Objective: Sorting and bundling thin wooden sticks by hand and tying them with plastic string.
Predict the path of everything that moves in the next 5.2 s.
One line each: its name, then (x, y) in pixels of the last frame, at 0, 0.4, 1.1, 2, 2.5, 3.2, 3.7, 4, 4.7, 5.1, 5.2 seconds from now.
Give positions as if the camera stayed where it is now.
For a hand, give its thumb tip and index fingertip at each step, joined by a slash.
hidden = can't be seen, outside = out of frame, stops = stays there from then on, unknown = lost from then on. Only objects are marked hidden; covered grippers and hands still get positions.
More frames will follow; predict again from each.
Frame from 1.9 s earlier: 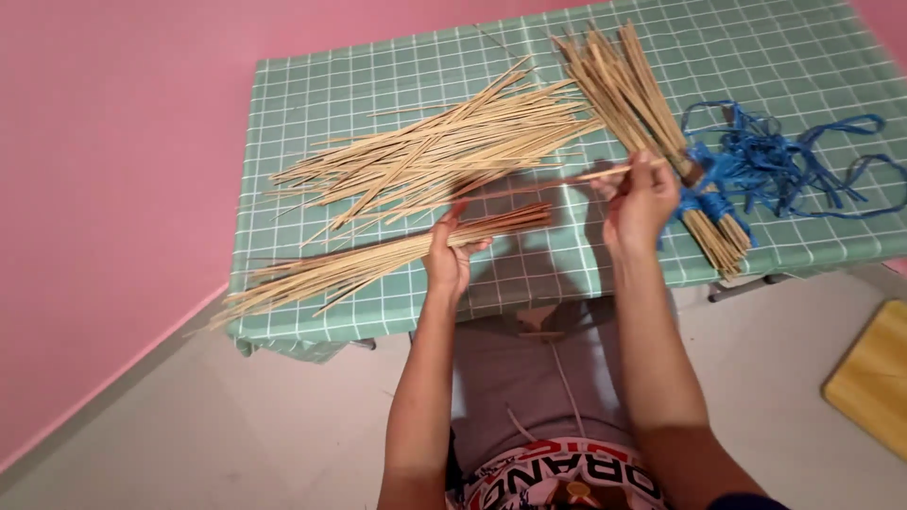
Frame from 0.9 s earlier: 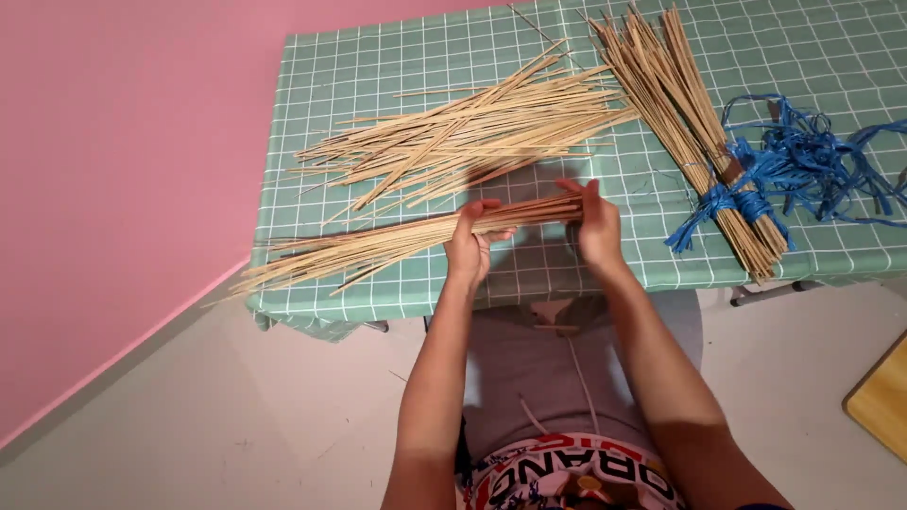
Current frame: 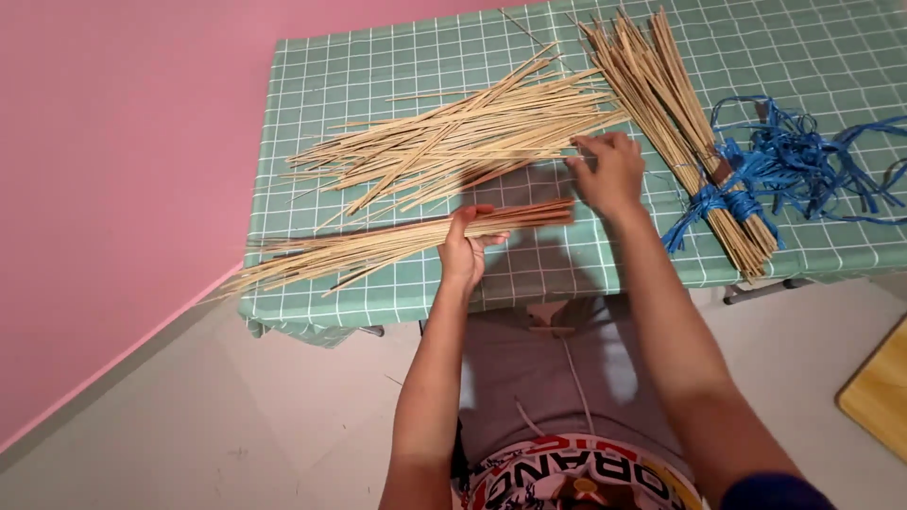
single thin wooden stick: hidden (460, 160) (570, 152) hidden hidden hidden hidden hidden hidden hidden hidden
small tangle of blue plastic string: (769, 136) (769, 136) (769, 136) (769, 136) (769, 136) (769, 136) (769, 136) (769, 136) (803, 19) (708, 61) (689, 86)
right hand: (571, 162)/(576, 142) (581, 171)/(579, 167) (756, 164)/(757, 165) (580, 185)/(563, 184) (551, 199)/(545, 189) (579, 200)/(566, 184) (843, 175)/(874, 160) (861, 190)/(868, 186) outside/(895, 12) (795, 35)/outside (775, 61)/outside

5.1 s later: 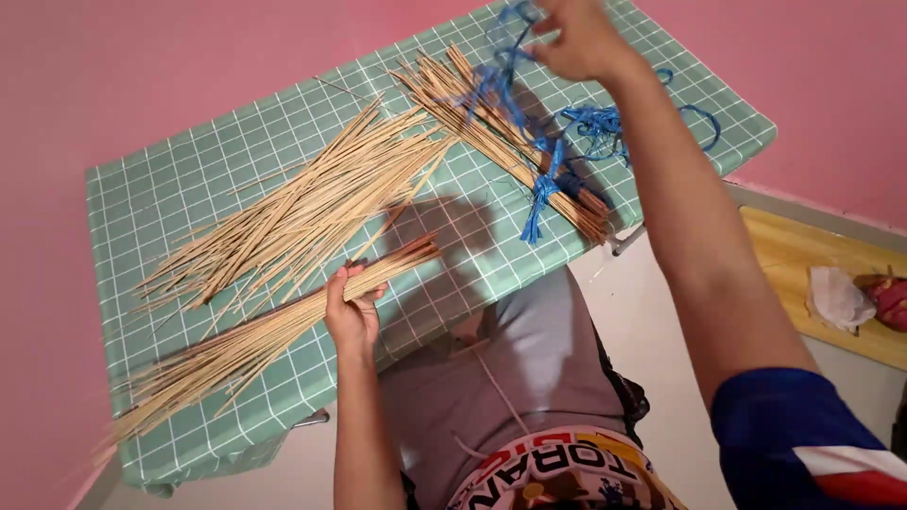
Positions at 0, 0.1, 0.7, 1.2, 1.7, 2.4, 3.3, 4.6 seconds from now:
bundle of thin wooden sticks: (286, 326) (284, 325) (294, 316) (289, 317) (286, 327) (300, 312) (280, 313) (273, 309)
small tangle of blue plastic string: (499, 74) (494, 97) stops
length of blue plastic string: (699, 123) (699, 123) (710, 112) (659, 93) (502, 37) (399, 213) (377, 270) (372, 279)
large tangle of blue plastic string: (601, 126) (601, 126) (601, 126) (593, 129) (583, 134) stops
left hand: (338, 274)/(353, 271) (337, 275)/(351, 271) (341, 269)/(353, 273) (343, 270)/(354, 273) (347, 275)/(353, 267) (341, 263)/(355, 260) (332, 242)/(359, 239) (323, 260)/(357, 264)
right hand: (541, 44)/(531, 4) (536, 66)/outside (719, 129)/(744, 129) unknown

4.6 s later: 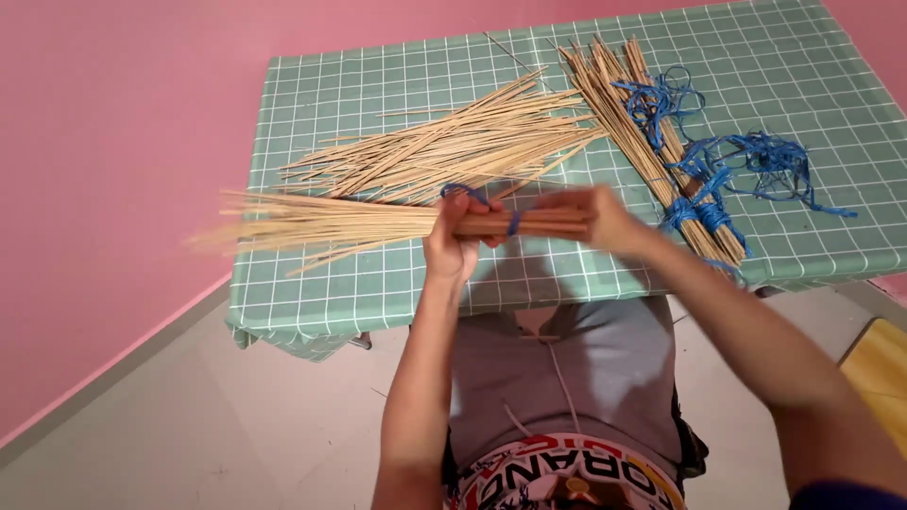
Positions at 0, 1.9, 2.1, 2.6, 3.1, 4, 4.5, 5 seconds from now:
bundle of thin wooden sticks: (401, 224) (385, 252) (395, 233) (391, 244) (398, 240) (400, 254) (404, 248) (408, 253)
length of blue plastic string: (514, 222) (523, 230) (523, 249) (534, 238) (539, 229) (541, 234) stops
left hand: (458, 196)/(484, 210) (483, 209)/(502, 223) (475, 214)/(496, 229) (491, 210)/(510, 227) (490, 207)/(494, 207) (535, 245)/(531, 222) (536, 241)/(518, 195) (531, 240)/(519, 223)
right hand: (548, 223)/(539, 216) (525, 247)/(538, 243) (560, 209)/(553, 211) (551, 232)/(555, 232) (550, 206)/(543, 215) (555, 204)/(543, 203) (560, 206)/(544, 206) (557, 216)/(542, 214)

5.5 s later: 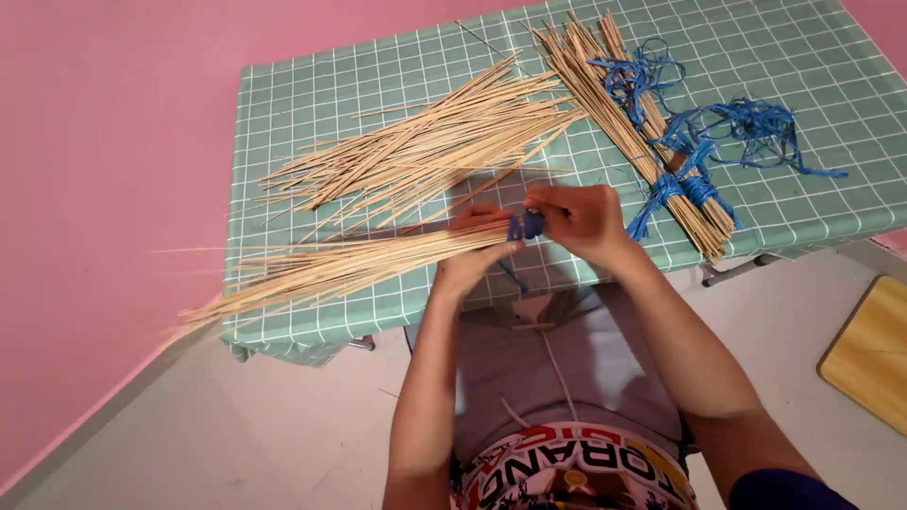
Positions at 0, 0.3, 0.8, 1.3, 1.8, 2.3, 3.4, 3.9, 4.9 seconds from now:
bundle of thin wooden sticks: (390, 255) (387, 245) (390, 250) (390, 251) (387, 252) (391, 249) (379, 239) (375, 238) (383, 235)
length of blue plastic string: (527, 225) (529, 222) (526, 226) (516, 227) (515, 229) (513, 235) (512, 237) (507, 240) (515, 246)
left hand: (523, 249)/(500, 215) (522, 238)/(499, 233) (514, 230)/(501, 197) (502, 223)/(491, 220) (503, 220)/(492, 216) (502, 223)/(489, 220) (511, 228)/(499, 222) (501, 223)/(493, 211) (518, 233)/(507, 221)
right hand: (540, 197)/(526, 196) (542, 195)/(529, 194) (533, 205)/(524, 202) (529, 208)/(526, 204) (522, 197)/(537, 198) (530, 203)/(545, 173) (514, 217)/(506, 214) (503, 231)/(507, 226) (513, 224)/(515, 223)

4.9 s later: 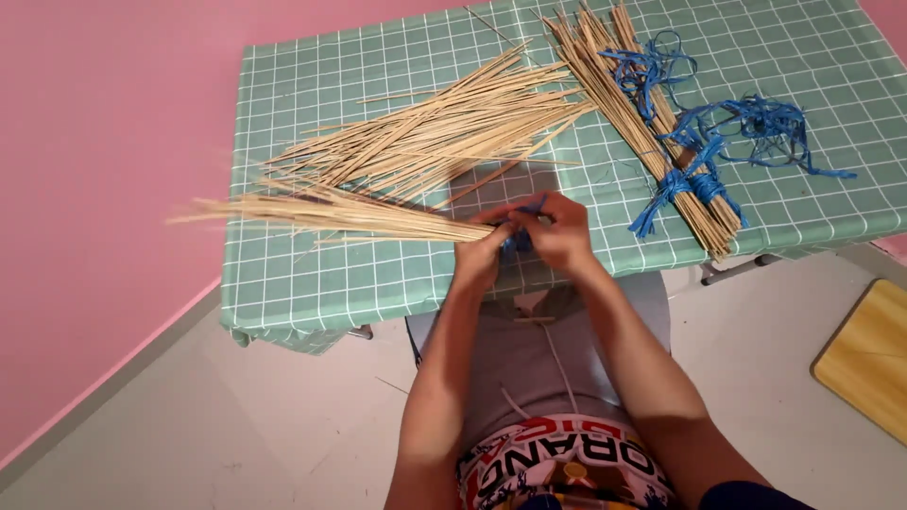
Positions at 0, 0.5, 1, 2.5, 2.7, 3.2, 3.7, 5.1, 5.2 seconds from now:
bundle of thin wooden sticks: (385, 221) (385, 239) (383, 239) (379, 239) (379, 240) (380, 237) (378, 243) (371, 207) (372, 193)
length of blue plastic string: (519, 237) (517, 231) (521, 229) (513, 233) (515, 232) (515, 229) (513, 228) (510, 210) (514, 207)
left hand: (521, 224)/(511, 211) (513, 218)/(508, 211) (519, 222)/(508, 215) (506, 219)/(504, 211) (508, 221)/(503, 213) (503, 216)/(500, 206) (510, 218)/(498, 200) (476, 173)/(471, 171) (485, 170)/(482, 171)

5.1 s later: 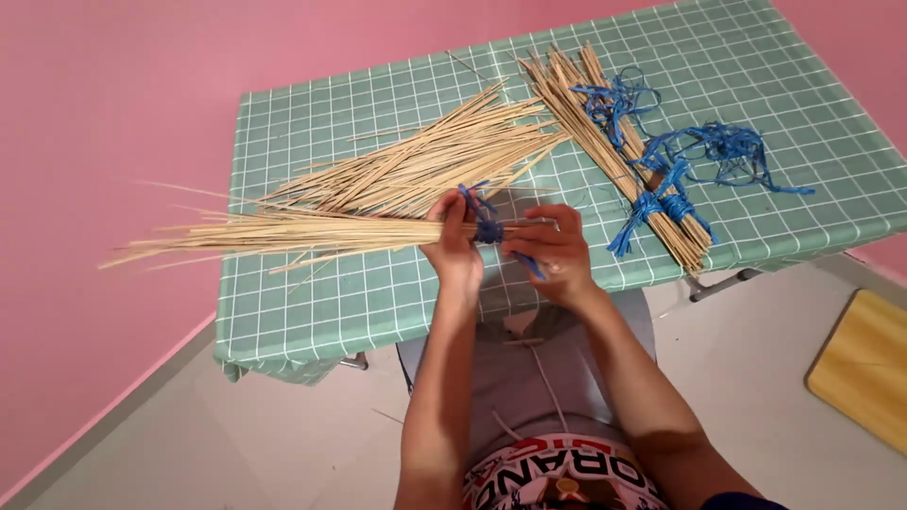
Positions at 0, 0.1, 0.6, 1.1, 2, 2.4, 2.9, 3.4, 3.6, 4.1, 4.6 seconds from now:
bundle of thin wooden sticks: (354, 232) (356, 219) (430, 129) (582, 124) (563, 145) stops
length of blue plastic string: (488, 231) (492, 228) (546, 224) (624, 199) (616, 206) stops
single thin wooden stick: hidden hidden hidden hidden hidden (440, 191) (423, 175) (429, 233) (418, 232) stops
left hand: (457, 197)/(453, 195) (466, 194)/(463, 195) (523, 213)/(514, 186) (450, 212)/(457, 201) (420, 218)/(428, 207) (419, 218)/(428, 207) (414, 217)/(426, 207) (408, 214)/(435, 218) (390, 212)/(426, 220) (392, 211)/(427, 219) (384, 213)/(424, 227)
right hand: (499, 246)/(503, 248) (501, 245)/(504, 245) (533, 240)/(536, 209) (608, 214)/(607, 193) (519, 194)/(505, 163) (497, 188)/(498, 185) (519, 168)/(513, 167) (507, 220)/(500, 213) (515, 191)/(533, 170) (538, 211)/(571, 170) (543, 173)/(535, 159)

